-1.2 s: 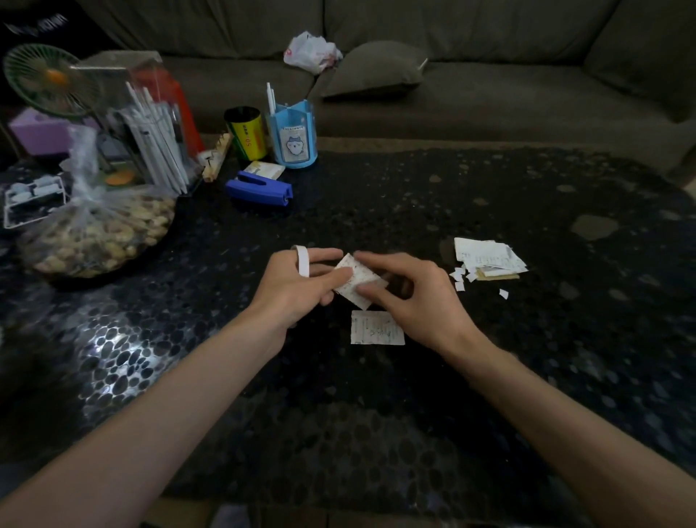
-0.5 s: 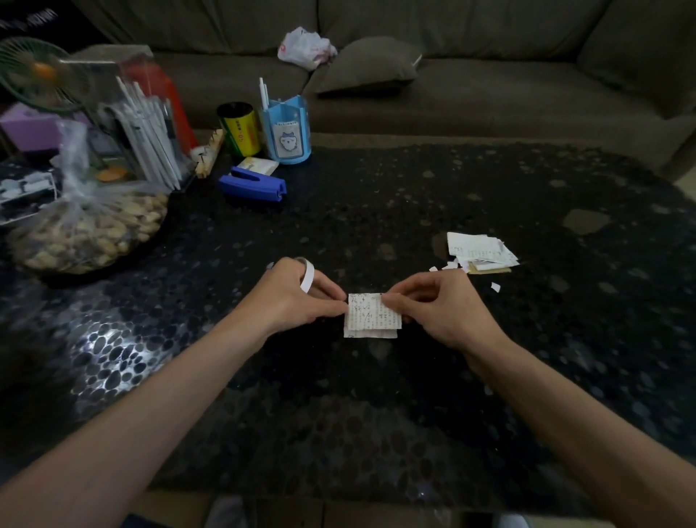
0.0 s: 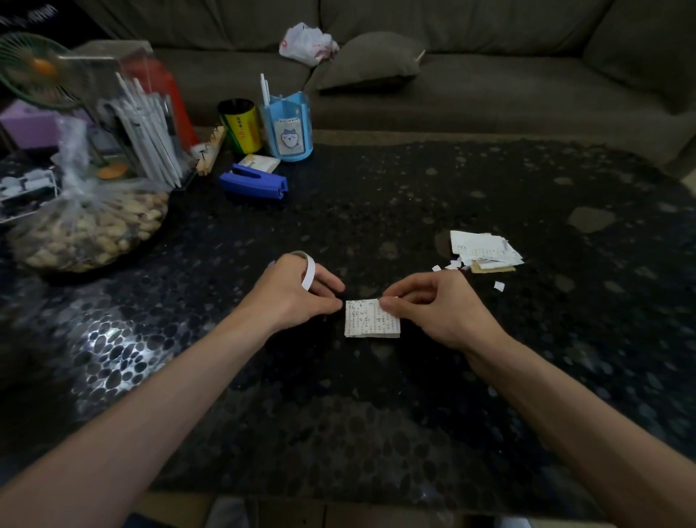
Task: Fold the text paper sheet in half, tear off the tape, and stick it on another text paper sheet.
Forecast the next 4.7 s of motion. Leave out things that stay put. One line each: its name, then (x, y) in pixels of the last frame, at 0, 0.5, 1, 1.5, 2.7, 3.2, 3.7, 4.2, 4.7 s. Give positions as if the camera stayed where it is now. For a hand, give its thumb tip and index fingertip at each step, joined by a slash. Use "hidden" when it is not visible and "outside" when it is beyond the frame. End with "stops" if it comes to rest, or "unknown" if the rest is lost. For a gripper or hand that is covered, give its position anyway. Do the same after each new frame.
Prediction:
folded text paper sheet: (372, 317) (373, 319) (373, 319) (372, 320) (375, 320) (379, 283) (380, 271) stops
white tape roll: (302, 271) (304, 269) (312, 276) (316, 278) (321, 278) (329, 265) stops
left hand: (340, 303)/(345, 288) (346, 303)/(347, 287) (356, 312)/(357, 295) (357, 314)/(360, 298) (373, 327)/(364, 298) (374, 280)/(381, 272) (376, 269)/(382, 260) (378, 269)/(382, 270) (371, 267)/(374, 268)
right hand: (381, 300)/(384, 296) (380, 303)/(386, 298) (379, 303)/(384, 297) (373, 311)/(384, 296) (383, 308)/(383, 283) (381, 283)/(375, 279) (388, 271)/(385, 273) (389, 268)/(385, 277) (390, 268)/(386, 270)

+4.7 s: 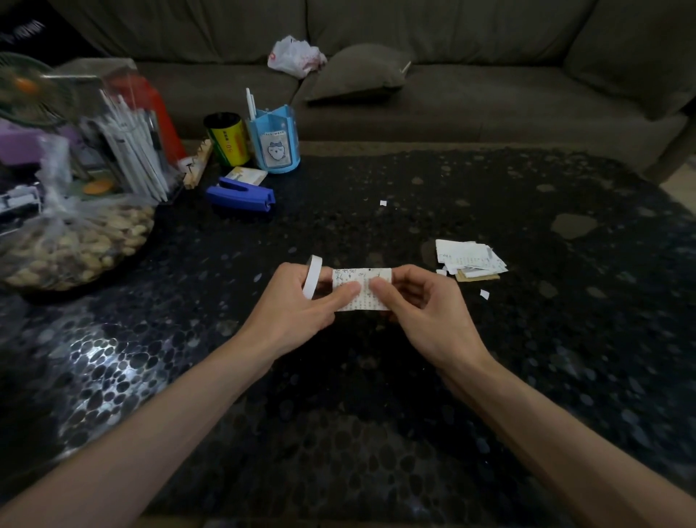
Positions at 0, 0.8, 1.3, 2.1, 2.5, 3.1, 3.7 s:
folded text paper sheet: (362, 288) (364, 286) (365, 282) (375, 269) (459, 242) (458, 250) (478, 253)
white tape roll: (312, 277) (315, 274) (312, 273) (311, 273) (330, 260) (331, 263) (381, 264)
left hand: (355, 280)/(359, 280) (358, 280)/(360, 284) (355, 275)/(363, 272) (348, 273)/(353, 264) (343, 259)/(360, 292) (364, 289)/(376, 300) (388, 286)/(397, 269)
right hand: (374, 280)/(370, 282) (370, 282)/(363, 279) (369, 282)/(364, 277) (391, 277)/(384, 272) (480, 241)/(489, 235) (469, 229)/(477, 226) (396, 279)/(394, 259)

